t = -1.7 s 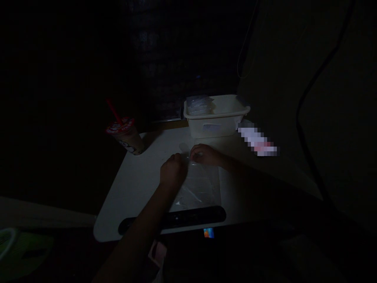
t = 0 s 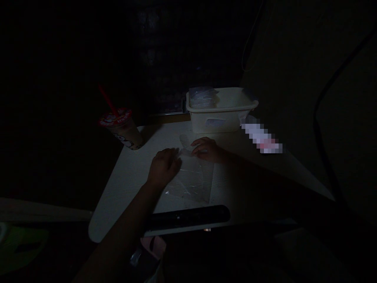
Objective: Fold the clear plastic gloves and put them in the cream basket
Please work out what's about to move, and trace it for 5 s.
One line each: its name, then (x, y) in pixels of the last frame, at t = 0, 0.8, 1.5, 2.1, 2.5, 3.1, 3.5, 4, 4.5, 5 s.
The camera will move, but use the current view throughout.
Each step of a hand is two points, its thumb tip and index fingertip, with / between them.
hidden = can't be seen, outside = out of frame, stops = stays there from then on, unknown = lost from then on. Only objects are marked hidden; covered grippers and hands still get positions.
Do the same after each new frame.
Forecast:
clear plastic glove: (190, 177) (189, 177) (190, 178) (190, 177) (190, 177) (190, 178) (190, 178) (193, 180) (196, 184) (199, 187)
left hand: (179, 161)/(179, 150) (183, 165)/(183, 152) (188, 170)/(185, 155) (188, 171)/(185, 156) (185, 168)/(184, 156) (186, 169)/(184, 156) (184, 168)/(185, 157) (167, 160)/(171, 146) (186, 175)/(191, 161) (171, 209)/(182, 180)
right hand: (195, 156)/(192, 156) (199, 155)/(192, 155) (193, 164)/(192, 151) (189, 161)/(189, 149) (188, 163)/(187, 151) (188, 162)/(186, 151) (191, 162)/(189, 150) (219, 238)/(206, 207) (219, 228)/(209, 215) (239, 218)/(232, 218)

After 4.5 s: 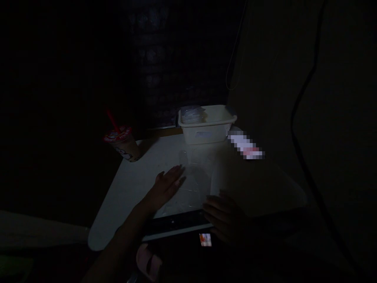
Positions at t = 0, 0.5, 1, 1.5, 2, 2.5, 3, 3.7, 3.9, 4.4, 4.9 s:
clear plastic glove: (188, 189) (191, 191) (194, 200) (200, 201) (200, 203) (197, 188) stops
left hand: (179, 182)/(184, 169) (166, 214)/(176, 185) (177, 236)/(186, 204) (181, 212)/(188, 206) (180, 210)/(186, 207) (179, 195)/(181, 198) (187, 191)/(191, 179) (196, 199)/(186, 179) (199, 199)/(185, 179) (194, 187)/(191, 171) (197, 194)/(186, 175)
right hand: (210, 229)/(201, 218) (225, 216)/(219, 217) (212, 229)/(207, 228) (227, 221)/(218, 204) (222, 208)/(217, 207) (219, 191)/(215, 184) (219, 189)/(215, 178) (191, 195)/(191, 176) (199, 192)/(200, 174) (202, 181)/(198, 168) (197, 192)/(198, 174)

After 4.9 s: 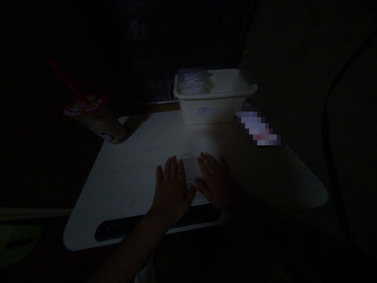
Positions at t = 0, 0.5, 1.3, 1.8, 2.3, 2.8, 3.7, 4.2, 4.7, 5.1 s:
clear plastic glove: (193, 177) (194, 176) (193, 178) (194, 177) (194, 176) (197, 175) (202, 162) (192, 143) stops
left hand: (194, 186)/(182, 163) (196, 183)/(179, 162) (196, 184)/(184, 163) (191, 178)/(190, 159) (197, 184)/(183, 161) (200, 207)/(208, 192) (179, 150)/(181, 151) (186, 138)/(186, 138) stops
right hand: (195, 184)/(196, 161) (205, 177)/(205, 158) (195, 186)/(199, 161) (198, 176)/(193, 159) (202, 183)/(204, 159) (223, 163)/(220, 147) (232, 136)/(198, 152) (207, 137)/(203, 138) (204, 139)/(210, 144) (205, 137)/(208, 144)

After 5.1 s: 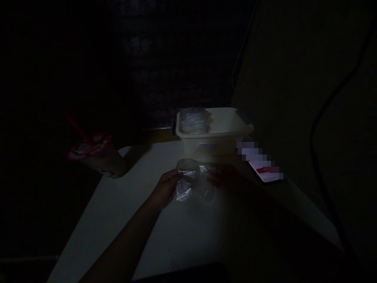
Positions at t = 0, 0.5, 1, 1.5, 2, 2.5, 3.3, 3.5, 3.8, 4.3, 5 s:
left hand: (187, 174)/(187, 176) (181, 180)/(184, 178) (191, 183)/(195, 167) (191, 191)/(194, 172) (191, 189)/(189, 172) stops
right hand: (207, 175)/(211, 182) (215, 172)/(211, 173) (216, 171)/(210, 167) (174, 190)/(178, 171) (195, 187)/(199, 171) (208, 178)/(210, 166) (196, 183)/(201, 167) (198, 182)/(204, 166) (204, 182)/(209, 166) (210, 177)/(211, 162) (198, 183)/(203, 167)

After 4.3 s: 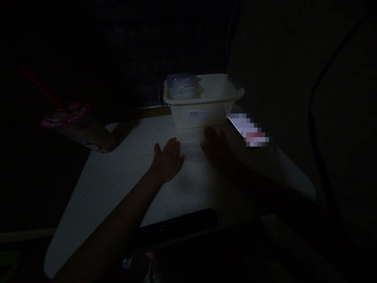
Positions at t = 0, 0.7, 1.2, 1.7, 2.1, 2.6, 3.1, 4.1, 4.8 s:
right hand: (200, 144)/(201, 132) (189, 152)/(194, 138) (196, 151)/(201, 137) (200, 149)/(206, 136) (177, 152)/(179, 138) (190, 152)/(194, 138) (201, 150)/(207, 136) (202, 150)/(207, 137) (200, 150)/(203, 137)

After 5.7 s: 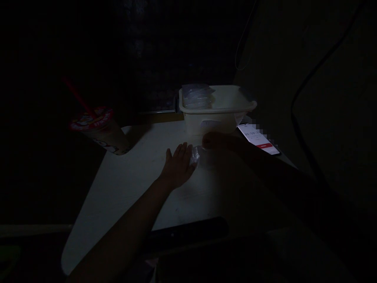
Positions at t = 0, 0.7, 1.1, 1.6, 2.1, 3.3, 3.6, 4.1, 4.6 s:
clear plastic glove: (199, 156) (191, 155) (193, 153) (194, 159) (195, 159) hidden hidden hidden hidden
left hand: (195, 164)/(191, 147) (186, 150)/(186, 153) (188, 153)/(185, 152) (184, 156)/(186, 156) (191, 160)/(190, 148) (194, 165)/(191, 151) stops

